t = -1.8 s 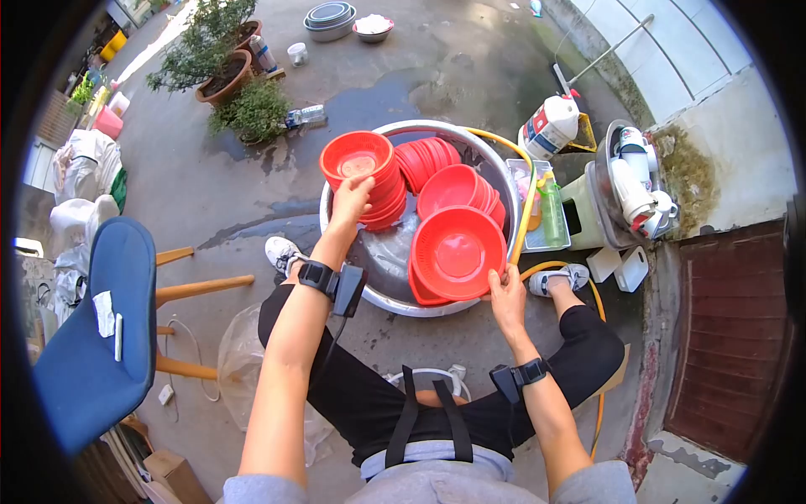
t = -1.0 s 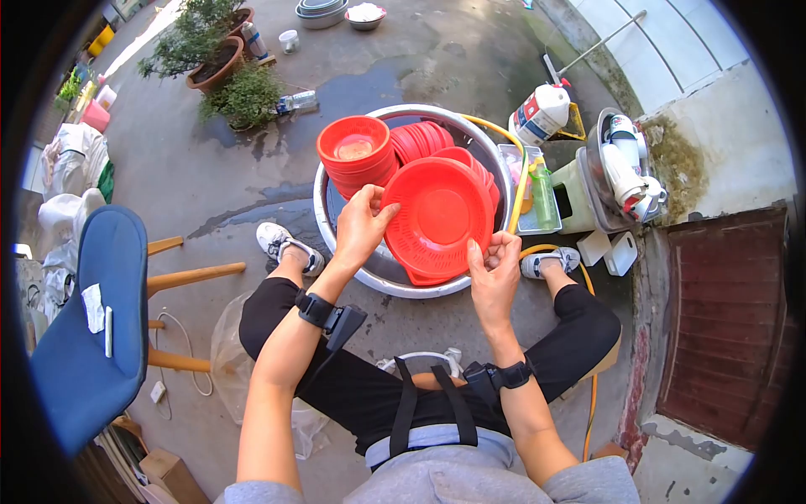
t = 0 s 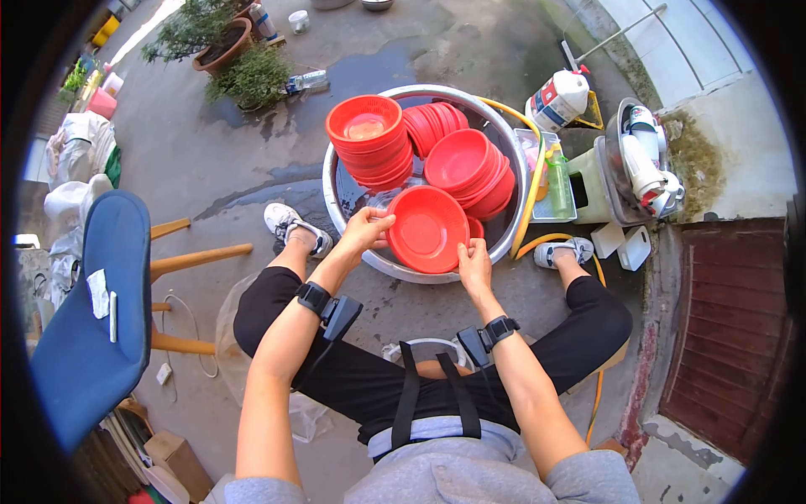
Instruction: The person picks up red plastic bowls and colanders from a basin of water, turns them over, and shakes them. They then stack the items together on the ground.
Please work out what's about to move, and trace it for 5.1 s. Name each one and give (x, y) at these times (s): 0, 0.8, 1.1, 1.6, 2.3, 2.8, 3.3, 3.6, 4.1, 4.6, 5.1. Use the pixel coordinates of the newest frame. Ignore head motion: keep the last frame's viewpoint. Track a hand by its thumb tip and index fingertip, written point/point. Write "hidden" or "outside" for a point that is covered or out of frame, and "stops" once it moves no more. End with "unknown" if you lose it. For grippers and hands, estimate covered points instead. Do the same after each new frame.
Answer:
red plastic colander: (427, 229) (441, 232) (444, 214) (416, 228) (411, 240) (417, 236) (426, 206) (430, 185) (400, 103) (379, 103) (356, 117)
red plastic colander: hidden (404, 227) (388, 203) (372, 168) (374, 158) (377, 160) (364, 163) (351, 167) (362, 189) (364, 191) (382, 182)
left hand: (394, 214)/(389, 216) (401, 223)/(390, 217) (374, 208)/(361, 204) (363, 185)/(347, 187) (366, 179)/(351, 180) (367, 180)/(352, 181) (356, 180)/(342, 182) (341, 182)/(328, 183) (352, 201)/(337, 202) (355, 201)/(341, 201) (358, 188)/(348, 191)
right hand: (460, 242)/(469, 243) (462, 246)/(462, 245) (480, 229)/(480, 233) (430, 239)/(440, 235) (431, 238)/(439, 244) (438, 231)/(438, 238) (429, 235)/(436, 231) (452, 211)/(459, 206) (432, 120)/(428, 126) (402, 114)/(395, 120) (421, 184)/(420, 184)

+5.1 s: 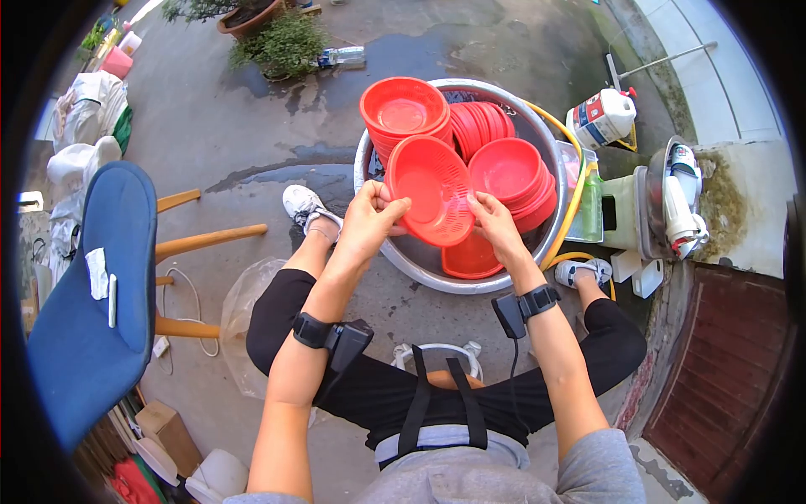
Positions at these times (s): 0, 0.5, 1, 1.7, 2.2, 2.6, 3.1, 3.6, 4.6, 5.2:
red plastic colander: (431, 190) (458, 211) (469, 219) (472, 206) (531, 216) (509, 232) (485, 210) (444, 215) (443, 219) (451, 222)
red plastic colander: hidden hidden (438, 209) (432, 186) (448, 213) (439, 240) (414, 217) (409, 223) (411, 230) (412, 232)
left hand: (409, 197)/(396, 199) (435, 209)/(435, 210) (428, 213)/(420, 213) (427, 215)/(412, 212) (417, 210)/(409, 218) (420, 233)/(410, 240) (393, 223)/(381, 231) (407, 224)/(398, 236) (416, 235)/(408, 237) (415, 242)/(406, 239)
right hand: (470, 196)/(466, 194) (480, 225)/(474, 223) (485, 230)/(481, 226) (495, 235)/(492, 235) (538, 254)/(537, 256) (533, 263)/(533, 272) (504, 239)/(498, 244) (468, 239)/(463, 242) (450, 248)/(454, 247) (455, 253)/(455, 251)

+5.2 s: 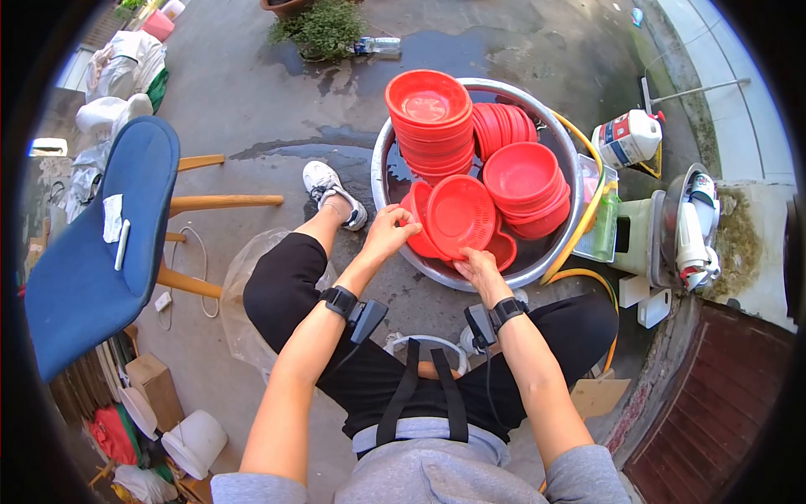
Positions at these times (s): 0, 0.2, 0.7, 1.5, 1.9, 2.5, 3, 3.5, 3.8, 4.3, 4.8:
red plastic colander: (461, 217) (461, 217) (451, 213) (457, 226) (456, 229) (466, 228) (484, 216) (484, 216) (482, 213) (471, 216) (470, 215)
red plastic colander: (419, 219) (419, 219) (405, 223) (407, 199) (410, 201) (406, 202) (461, 160) (478, 158) (482, 147) (481, 156) (485, 155)
left hand: (420, 229)/(412, 225) (416, 229)/(408, 226) (397, 215)/(387, 222) (417, 211)/(406, 210) (417, 210)/(407, 209) (409, 203)/(397, 203) (457, 186)/(446, 178) (468, 193)/(465, 184) (477, 197)/(473, 168) (476, 196)/(460, 128) (473, 194)/(460, 130)
right hand: (460, 248)/(461, 247) (461, 249)/(462, 248) (473, 235)/(483, 239) (474, 248)/(483, 247) (472, 245)/(479, 247) (476, 233)/(487, 223) (497, 197)/(498, 193) (487, 176)/(490, 170) (485, 173)/(489, 172) (483, 180)/(489, 175) (485, 189)/(491, 184)

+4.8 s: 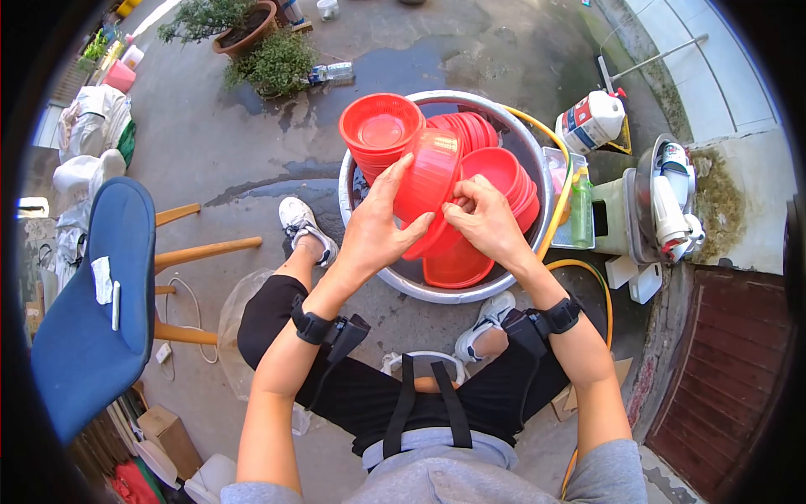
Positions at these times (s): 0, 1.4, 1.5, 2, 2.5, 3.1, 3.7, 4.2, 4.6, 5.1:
red plastic colander: (432, 237) (469, 188) (472, 190) (484, 195) (495, 191) (497, 195) (489, 207) (497, 171) (497, 154) (478, 156)
red plastic colander: (437, 176) (468, 127) (473, 129) (489, 133) (501, 134) (499, 136) (483, 147) (475, 143) (450, 137) (425, 151)
red plastic colander: (422, 176) (400, 186) (411, 210) (422, 246) (424, 241) (425, 246) (409, 226) (407, 146) (410, 141) (401, 150)
left hand: (430, 217)/(408, 157) (366, 191)/(363, 165) (374, 214)/(380, 196) (393, 244)/(395, 232) (399, 237)/(395, 233) (397, 249)/(392, 249) (391, 241)/(383, 214) (389, 174)/(363, 128) (445, 176)/(404, 147) (428, 173)/(383, 143)
right hand: (442, 209)/(449, 203) (480, 181)/(495, 172) (483, 181)/(498, 173) (500, 186)/(513, 178) (513, 188)/(525, 180) (514, 188)/(526, 181) (500, 193)/(512, 184) (485, 196)/(498, 190) (459, 202)/(473, 196) (443, 215)/(446, 201)

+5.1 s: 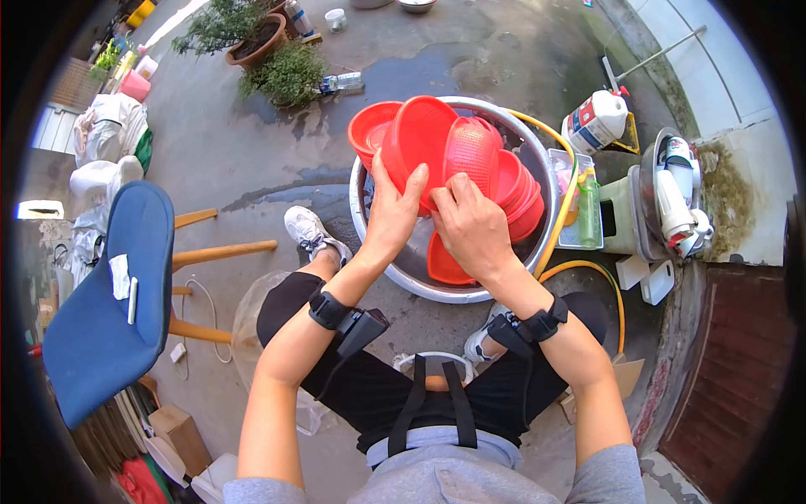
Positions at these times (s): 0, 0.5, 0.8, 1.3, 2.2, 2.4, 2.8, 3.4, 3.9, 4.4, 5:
red plastic colander: (472, 154) (466, 168) (488, 165) (425, 237) (447, 254) (439, 249) (435, 244) (464, 189) (473, 179) (469, 177) (468, 160)
red plastic colander: (423, 151) (402, 148) (386, 149) (365, 150) (397, 146) (403, 149) (384, 149) (386, 134) (437, 135) (439, 138) (392, 159)
red plastic colander: (401, 151) (402, 148) (386, 149) (365, 150) (397, 146) (403, 149) (384, 149) (381, 134) (425, 127) (429, 134) (387, 159)
left hand: (425, 171)/(384, 146) (373, 170)/(368, 152) (362, 168)/(360, 155) (345, 178)/(343, 160) (371, 174)/(368, 155) (376, 174)/(370, 153) (361, 171)/(358, 155) (368, 170)/(341, 135) (404, 171)/(382, 131) (416, 193)/(396, 145) (375, 165)/(390, 156)
right hand: (441, 210)/(443, 196) (477, 186)/(490, 175) (507, 181)/(519, 160) (453, 236)/(460, 236) (453, 254)/(458, 256) (456, 249)/(466, 242) (468, 241)/(467, 227) (524, 186)/(513, 160) (513, 148)/(516, 135) (510, 159)/(517, 144) (517, 143)/(522, 141)

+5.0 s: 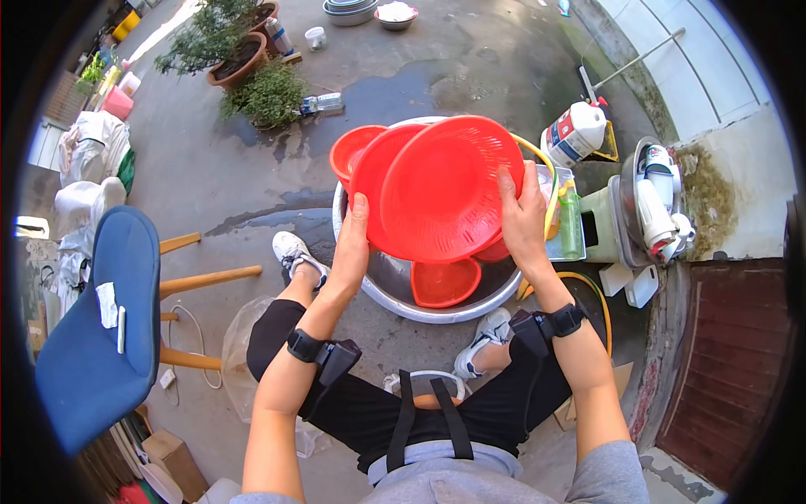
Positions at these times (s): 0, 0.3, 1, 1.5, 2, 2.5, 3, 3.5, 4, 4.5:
red plastic colander: (452, 189) (457, 169) (442, 256) (435, 251) (430, 237) (450, 205) (422, 190) (492, 136) (468, 156) (377, 141)
red plastic colander: (377, 189) (386, 217) (405, 194) (413, 189) (395, 170) (431, 182) (422, 185) (492, 136) (468, 156) (377, 141)
red plastic colander: (371, 189) (382, 215) (403, 184) (411, 180) (391, 162) (423, 166) (422, 182) (492, 136) (468, 156) (377, 141)
left hand: (361, 197)/(374, 185) (377, 226)/(369, 192) (361, 198)/(329, 161) (369, 200)/(352, 163) (351, 195)/(341, 172) (396, 216)/(380, 173) (378, 205)/(379, 189) (390, 219)/(385, 210) (403, 181)/(419, 185) (364, 175)/(370, 173)
right hand: (500, 170)/(505, 167) (504, 171)/(512, 174) (476, 206)/(501, 206) (472, 206)/(497, 203) (469, 202)/(492, 197) (490, 182)/(507, 180) (464, 190)/(485, 169) (520, 161)/(522, 157) (491, 184)/(490, 179) (490, 178)/(502, 159)

